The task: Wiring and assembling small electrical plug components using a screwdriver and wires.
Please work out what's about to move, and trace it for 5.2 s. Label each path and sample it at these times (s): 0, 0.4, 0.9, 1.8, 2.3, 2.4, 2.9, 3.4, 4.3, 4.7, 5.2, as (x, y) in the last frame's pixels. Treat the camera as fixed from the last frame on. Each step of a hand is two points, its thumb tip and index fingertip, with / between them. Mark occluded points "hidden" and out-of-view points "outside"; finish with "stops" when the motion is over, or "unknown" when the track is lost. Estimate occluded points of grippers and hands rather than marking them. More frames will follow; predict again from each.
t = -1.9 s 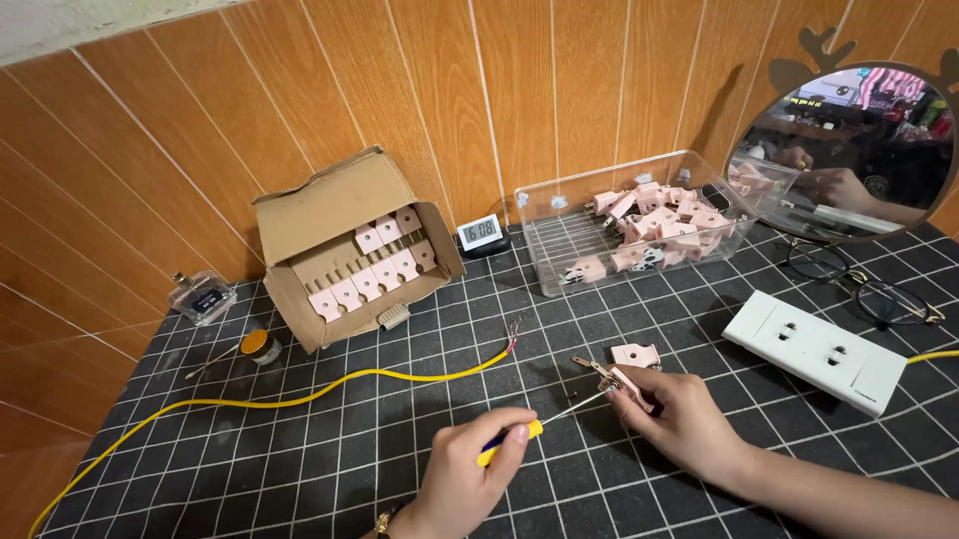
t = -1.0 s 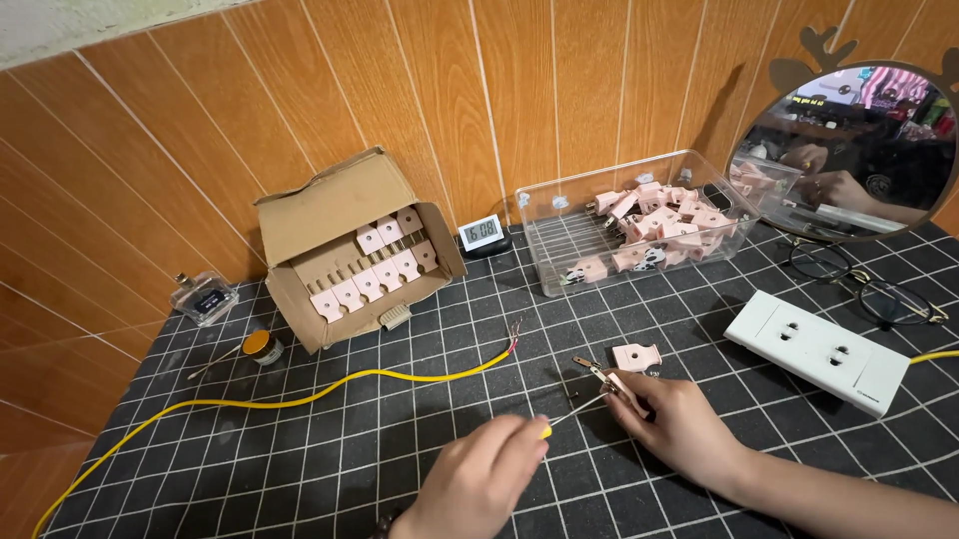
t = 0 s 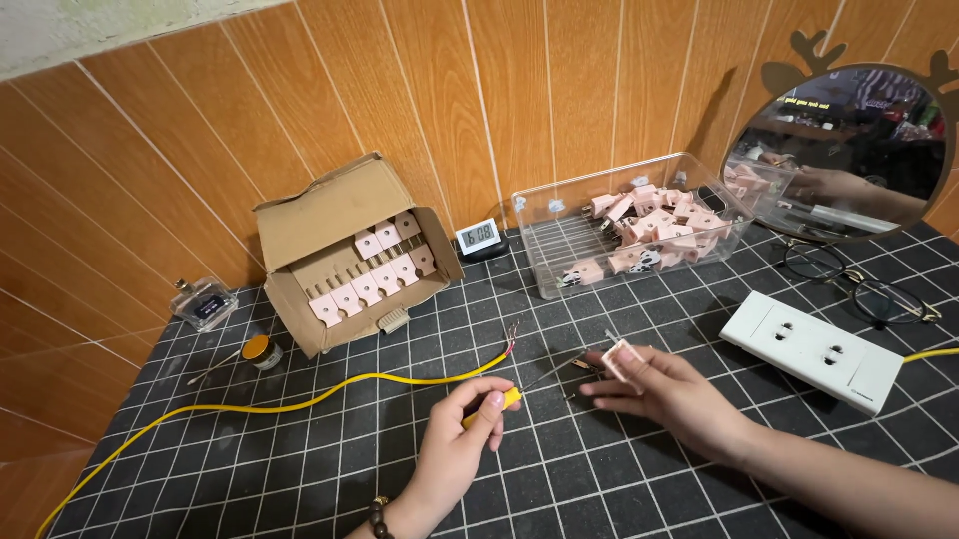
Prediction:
yellow and blue screwdriver: (512, 397) (518, 411) (488, 399) (512, 426) (505, 425) (516, 440) (536, 463) (504, 413) (525, 427) (527, 418) (528, 418)
pink plug body with prongs: (622, 365) (617, 374) (621, 375) (610, 465) (596, 448) (595, 460) (590, 481) (594, 433) (611, 383) stops
left hand: (499, 393)/(515, 390) (534, 426)/(536, 401) (513, 404)/(526, 424) (544, 449)/(559, 428) (530, 436)/(531, 436) (537, 443)/(536, 445) (550, 466)/(551, 456) (518, 424)/(513, 400) (514, 437)/(524, 417) (523, 439)/(538, 412) (530, 443)/(540, 415)
right hand: (620, 358)/(593, 359) (614, 365)/(585, 362) (618, 363)/(594, 366) (607, 465)/(550, 449) (586, 444)/(596, 483) (583, 452)/(595, 497) (574, 482)/(591, 520) (588, 438)/(581, 460) (603, 390)/(599, 408) (603, 396)/(602, 413) (601, 397)/(604, 418)

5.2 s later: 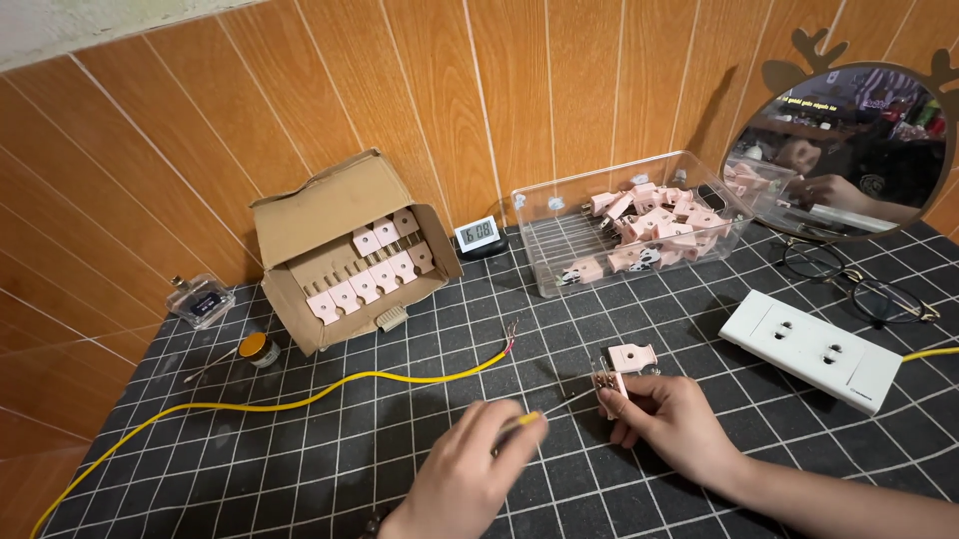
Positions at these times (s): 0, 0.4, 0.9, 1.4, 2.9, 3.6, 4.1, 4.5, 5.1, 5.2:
yellow and blue screwdriver: (529, 419) (529, 425) (529, 425) (491, 379) (487, 390) stops
pink plug body with prongs: (610, 391) (607, 394) (612, 389) (626, 355) (584, 461) (570, 475) (538, 435) (540, 439) (555, 454) (558, 451)
pink plug cover: (631, 358) (631, 358) (631, 358) hidden (574, 466) (569, 474) (540, 434) (541, 437) (558, 452) (561, 450)
small metal screw: (568, 397) (568, 397) (568, 397) (568, 397) (568, 397) (568, 397) (574, 405) (579, 411) (586, 421) (587, 427)
left hand: (531, 445)/(541, 416) (544, 450)/(540, 419) (537, 441)/(528, 413) (470, 420)/(501, 385) (583, 511)/(569, 441) (567, 477)/(561, 453) (527, 421)/(534, 426) (529, 422)/(535, 426) (549, 443)/(552, 445) (550, 444)/(553, 444)
right hand: (602, 398)/(605, 420) (600, 401)/(603, 424) (604, 397)/(607, 417) (625, 362)/(617, 362) (596, 452)/(559, 445) (579, 502)/(558, 475) (603, 446)/(556, 411) (612, 432)/(582, 417) (592, 429)/(590, 420) (594, 434)/(585, 427)

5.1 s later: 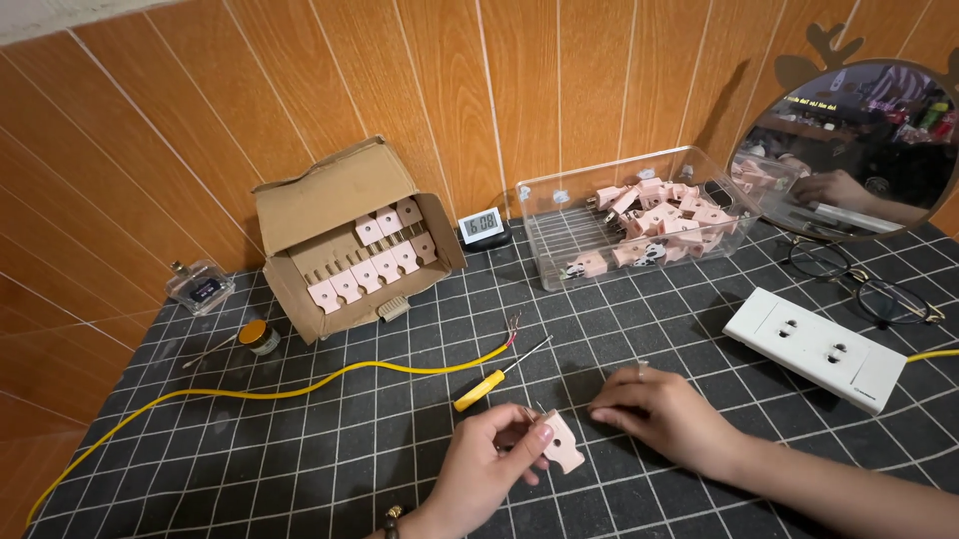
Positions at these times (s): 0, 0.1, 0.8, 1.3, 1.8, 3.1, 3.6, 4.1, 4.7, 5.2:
yellow and blue screwdriver: (490, 380) (490, 380) (490, 380) (490, 380) (490, 380) (533, 395) (527, 408) (546, 427) (536, 425) (534, 415)
pink plug body with prongs: (557, 443) (560, 441) (565, 448) (568, 452) (574, 458) (632, 374) (631, 368) (625, 381) (625, 387) (626, 389)
pink plug cover: (560, 442) (563, 440) (565, 447) (568, 451) (575, 457) (632, 372) (630, 368) (624, 382) (619, 389) (620, 391)
left hand: (552, 432)/(555, 434) (553, 434)/(556, 433) (568, 459)/(563, 448) (574, 462)/(568, 452) (571, 458)/(567, 455) (536, 411)/(541, 382) (527, 418)/(528, 396) (547, 440)/(543, 418) (537, 442)/(552, 421) (529, 428)/(546, 419)
right hand: (594, 420)/(592, 411) (597, 425)/(588, 418) (583, 472)/(579, 458) (584, 471)/(587, 457) (575, 469)/(566, 474) (628, 380)/(609, 380) (627, 387)/(606, 371) (624, 404)/(602, 390) (626, 417)/(613, 396) (625, 422)/(617, 383)

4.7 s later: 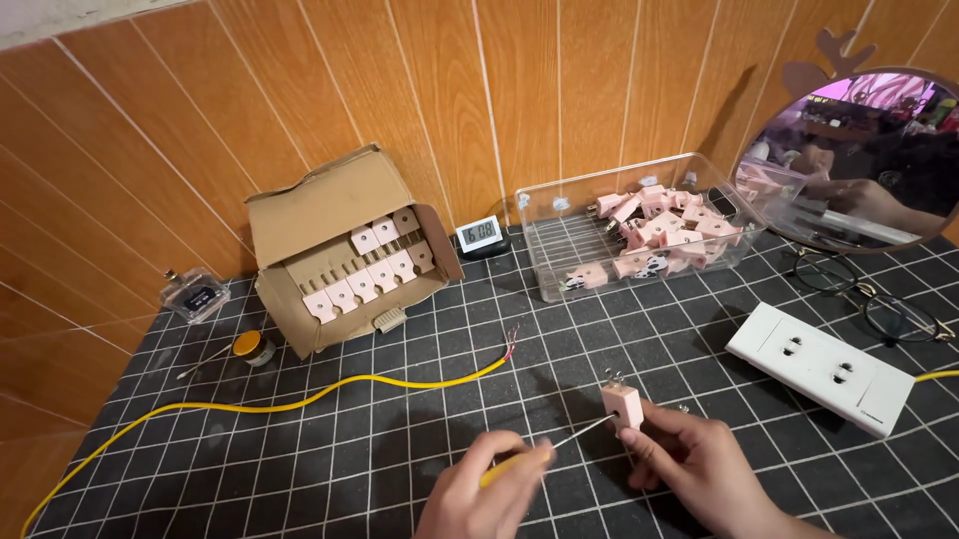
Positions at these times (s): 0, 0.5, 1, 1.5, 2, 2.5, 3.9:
yellow and blue screwdriver: (532, 457) (530, 445) (532, 452) (533, 452) (531, 455) (536, 455) (537, 523)
pink plug body with prongs: (625, 409) (626, 411) (625, 414) (628, 412) (624, 415) (625, 414) (646, 450)
pink plug cover: (619, 410) (620, 413) (619, 416) (622, 414) (618, 417) (619, 416) (643, 452)
left hand: (533, 473)/(549, 452) (525, 458)/(542, 450) (525, 459)/(531, 442) (523, 459)/(529, 431) (538, 472)/(535, 437) (536, 473)/(545, 467) (550, 491)/(594, 518)
right hand: (625, 441)/(612, 418) (625, 446)/(617, 404) (622, 450)/(616, 405) (625, 446)/(616, 401) (620, 450)/(612, 407) (623, 451)/(615, 405) (646, 467)/(657, 429)

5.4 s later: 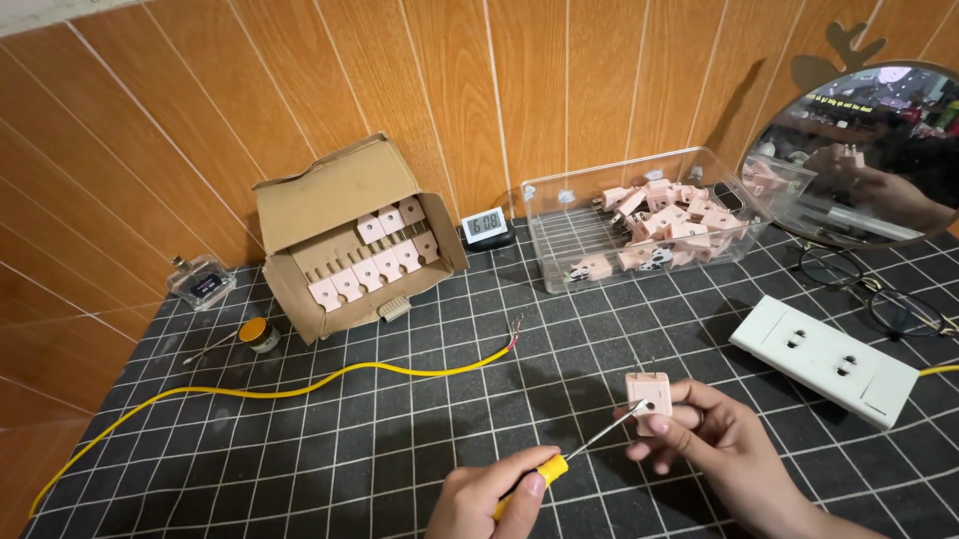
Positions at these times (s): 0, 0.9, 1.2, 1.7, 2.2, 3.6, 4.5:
yellow and blue screwdriver: (553, 467) (558, 457) (551, 455) (552, 475) (551, 470) hidden (534, 447)
pink plug body with prongs: (649, 401) (646, 399) (645, 395) (637, 415) (629, 415) (580, 468) (585, 482)
pink plug cover: (649, 403) (641, 402) (640, 398) (632, 418) (624, 418) (578, 469) (585, 485)
left hand: (537, 478)/(559, 450) (551, 479)/(560, 443) (556, 466)/(574, 441) (559, 485)/(560, 477) (563, 475)/(552, 456) (573, 495)/(555, 448) (571, 503)/(555, 476)
right hand: (649, 421)/(636, 410) (649, 437)/(653, 398) (645, 436)/(646, 386) (646, 458)/(645, 406) (634, 453)/(630, 412) (627, 476)/(599, 450) (618, 502)/(605, 495)

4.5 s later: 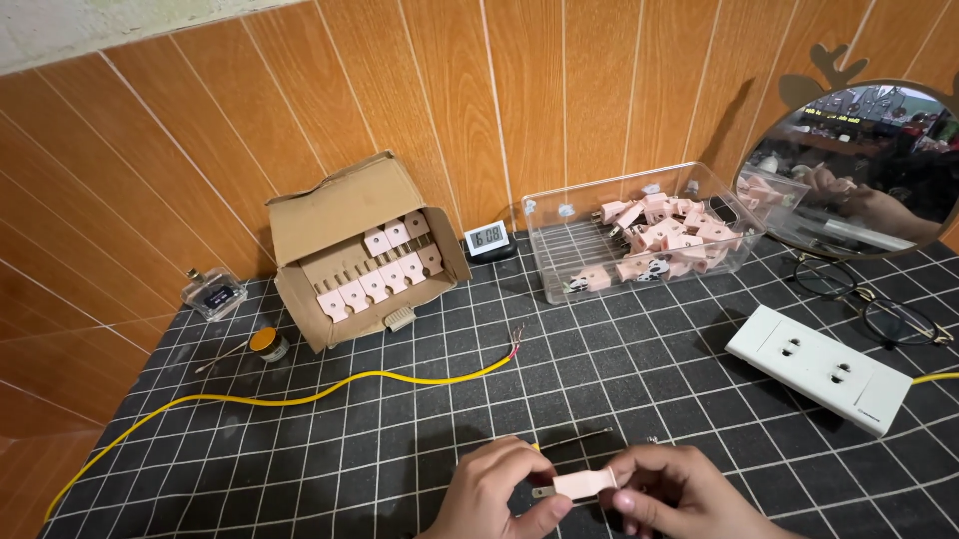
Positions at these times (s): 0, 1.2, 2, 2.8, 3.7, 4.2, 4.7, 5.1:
yellow and blue screwdriver: (536, 448) (536, 448) (536, 448) (536, 448) (536, 448) (531, 425) (542, 458) (546, 453)
pink plug body with prongs: (581, 484) (583, 497) (574, 506) (574, 490) (597, 479) (668, 385) (649, 398) (639, 411)
pink plug cover: (581, 487) (588, 500) (577, 506) (574, 490) (597, 480) (668, 385) (649, 398) (634, 413)
left hand: (566, 501)/(552, 478) (586, 533)/(587, 470) (587, 519)/(577, 485) (584, 510)/(570, 456) (566, 501)/(554, 485) (509, 437)/(510, 389) (544, 480)/(541, 443) (546, 471)/(545, 446)
right hand: (613, 503)/(601, 497) (600, 503)/outside (613, 478)/(633, 519) (599, 515)/(586, 458) (611, 505)/(606, 472) (668, 382)/(642, 373) (674, 396)/(631, 372) (655, 414)/(619, 381)

